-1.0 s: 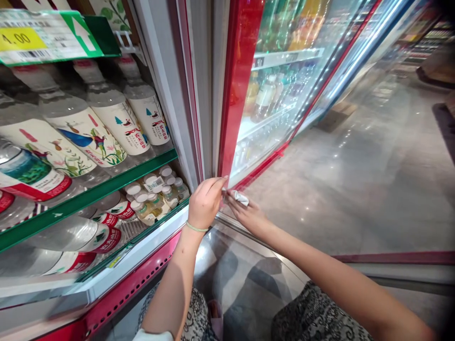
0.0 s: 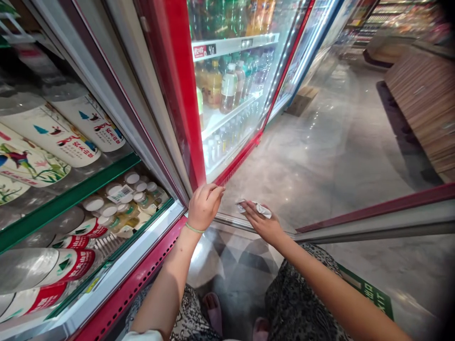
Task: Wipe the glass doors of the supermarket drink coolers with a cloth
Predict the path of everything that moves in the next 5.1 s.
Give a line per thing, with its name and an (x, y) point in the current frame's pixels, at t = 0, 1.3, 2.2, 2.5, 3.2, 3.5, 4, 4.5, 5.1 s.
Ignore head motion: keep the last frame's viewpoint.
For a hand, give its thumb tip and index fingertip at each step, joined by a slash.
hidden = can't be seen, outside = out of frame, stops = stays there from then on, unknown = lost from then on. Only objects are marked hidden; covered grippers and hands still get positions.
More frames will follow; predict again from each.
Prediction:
white wiping cloth: (260, 209) (297, 210) (341, 221) (289, 217) (266, 207) (241, 211) (239, 204) (383, 131) hidden
red-framed glass cooler door: (291, 104) (349, 81) (330, 103) (319, 107) (282, 113) (269, 119) (270, 112) (335, 7) hidden
left hand: (221, 193)/(225, 188) (280, 208)/(295, 197) (269, 202)/(286, 190) (264, 200)/(282, 190) (232, 189)/(236, 180) (225, 183)/(229, 174) (220, 183)/(225, 173) (252, 160)/(264, 134) unknown
right hand: (252, 214)/(243, 209) (292, 216)/(288, 206) (327, 225)/(337, 216) (285, 221)/(286, 216) (252, 210)/(258, 207) (236, 214)/(230, 214) (232, 208)/(226, 208) (308, 144)/(310, 131) unknown

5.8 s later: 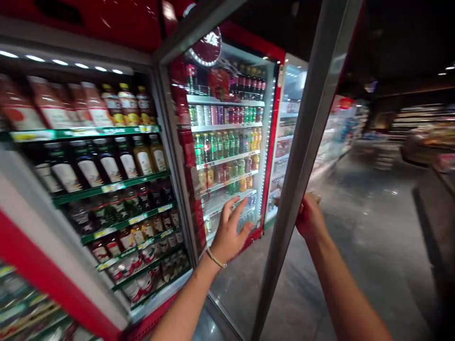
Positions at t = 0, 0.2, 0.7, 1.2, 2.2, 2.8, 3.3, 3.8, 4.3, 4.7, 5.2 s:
white wiping cloth: (313, 199) (290, 227) (18, 309) (85, 196) outside outside outside outside (3, 52) (37, 57) (23, 41)
red-framed glass cooler door: (238, 166) (233, 170) (125, 197) (121, 209) (116, 175) stops
left hand: (249, 222)/(246, 199) (273, 252)/(256, 207) outside outside (8, 132)/outside (4, 133)/outside (6, 134)/outside (6, 136)/outside (8, 134)/outside (19, 120)/outside outside
right hand: (294, 188)/(288, 189) (283, 215)/(273, 205) (17, 314)/outside (70, 200)/(79, 190) outside outside outside outside (16, 71)/outside (38, 77)/(9, 58) (28, 57)/(19, 41)

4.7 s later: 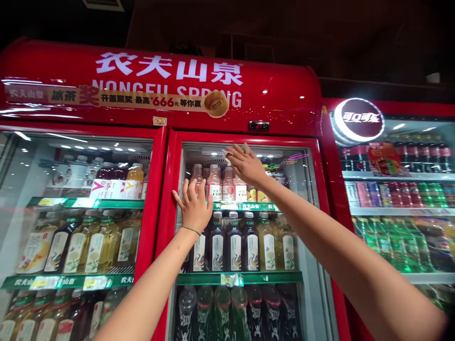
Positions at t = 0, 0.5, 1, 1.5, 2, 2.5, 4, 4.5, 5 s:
white wiping cloth: (237, 152) (234, 145) (234, 148) (254, 151) (265, 147) (272, 151) (290, 157) (306, 154) (306, 150)
left hand: (209, 195)/(204, 182) (211, 171)/(209, 159) (212, 173)/(213, 159) (225, 148)/(226, 139) (241, 156)/(243, 143) (242, 157)/(244, 144) (240, 157)/(243, 143) (240, 158)/(243, 144) (245, 158)/(246, 144)
right hand: (231, 165)/(222, 156) (233, 153)/(230, 145) (236, 158)/(232, 152) (254, 160)/(245, 154) (268, 155)/(260, 148) (275, 158)/(266, 151) (291, 163)/(284, 155) (304, 161)/(297, 150) (306, 155)/(301, 146)

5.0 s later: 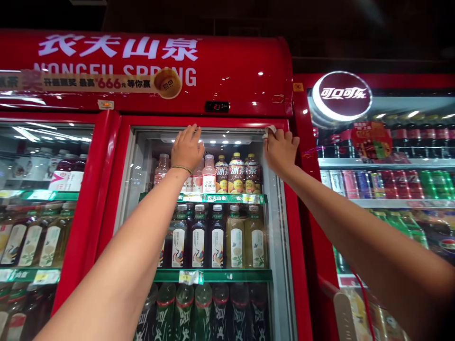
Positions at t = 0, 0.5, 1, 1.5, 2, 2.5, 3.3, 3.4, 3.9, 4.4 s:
white wiping cloth: (270, 132) (252, 133) (246, 134) (239, 137) (233, 133) (228, 133) (232, 138) (237, 142) (251, 134) (254, 134)
right hand: (268, 138)/(267, 129) (252, 140)/(251, 130) (245, 143)/(241, 135) (236, 147)/(231, 138) (233, 142)/(229, 134) (229, 142)/(226, 135) (235, 145)/(231, 138) (237, 148)/(232, 141) (248, 142)/(246, 133) (253, 139)/(253, 132)

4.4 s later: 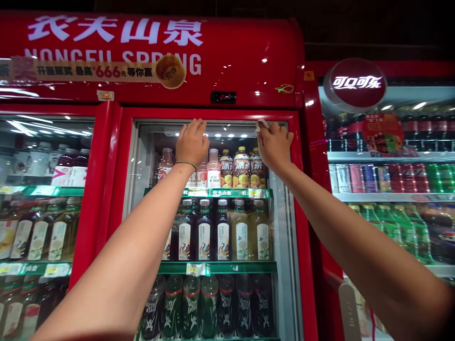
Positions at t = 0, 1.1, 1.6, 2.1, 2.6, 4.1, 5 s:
white wiping cloth: (262, 126) (244, 123) (219, 123) (198, 134) (189, 134) (146, 135) (140, 133)
left hand: (204, 137)/(208, 122) (198, 136)/(206, 123) (186, 142)/(195, 132) (171, 136)/(174, 122) (158, 147)/(163, 132) (154, 183)/(153, 164) (151, 200)/(148, 183)
right hand: (261, 132)/(261, 124) (239, 133)/(239, 124) (216, 133)/(217, 125) (200, 141)/(199, 135) (187, 142)/(185, 135) (145, 140)/(145, 138) (142, 144)/(141, 139)

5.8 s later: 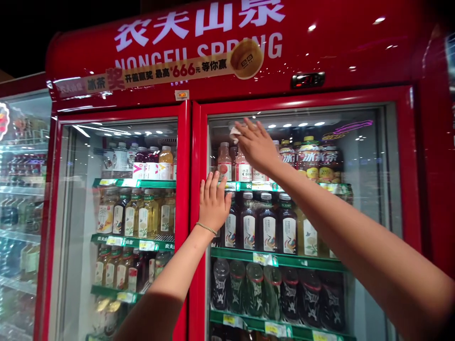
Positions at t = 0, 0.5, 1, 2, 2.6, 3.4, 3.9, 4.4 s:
white wiping cloth: (237, 133) (253, 144) (287, 128) (324, 133) (363, 118) (376, 119) (378, 120) (364, 137)
left hand: (228, 193)/(226, 177) (228, 193)/(229, 175) (260, 163)/(261, 146) (294, 150)/(296, 132) (293, 151)/(297, 136) stops
right hand: (240, 144)/(230, 137) (259, 152)/(247, 144) (284, 140)/(273, 130) (328, 144)/(311, 134) (355, 133)/(343, 116) (373, 131)/(357, 120) (373, 134)/(357, 121) (367, 150)/(352, 134)

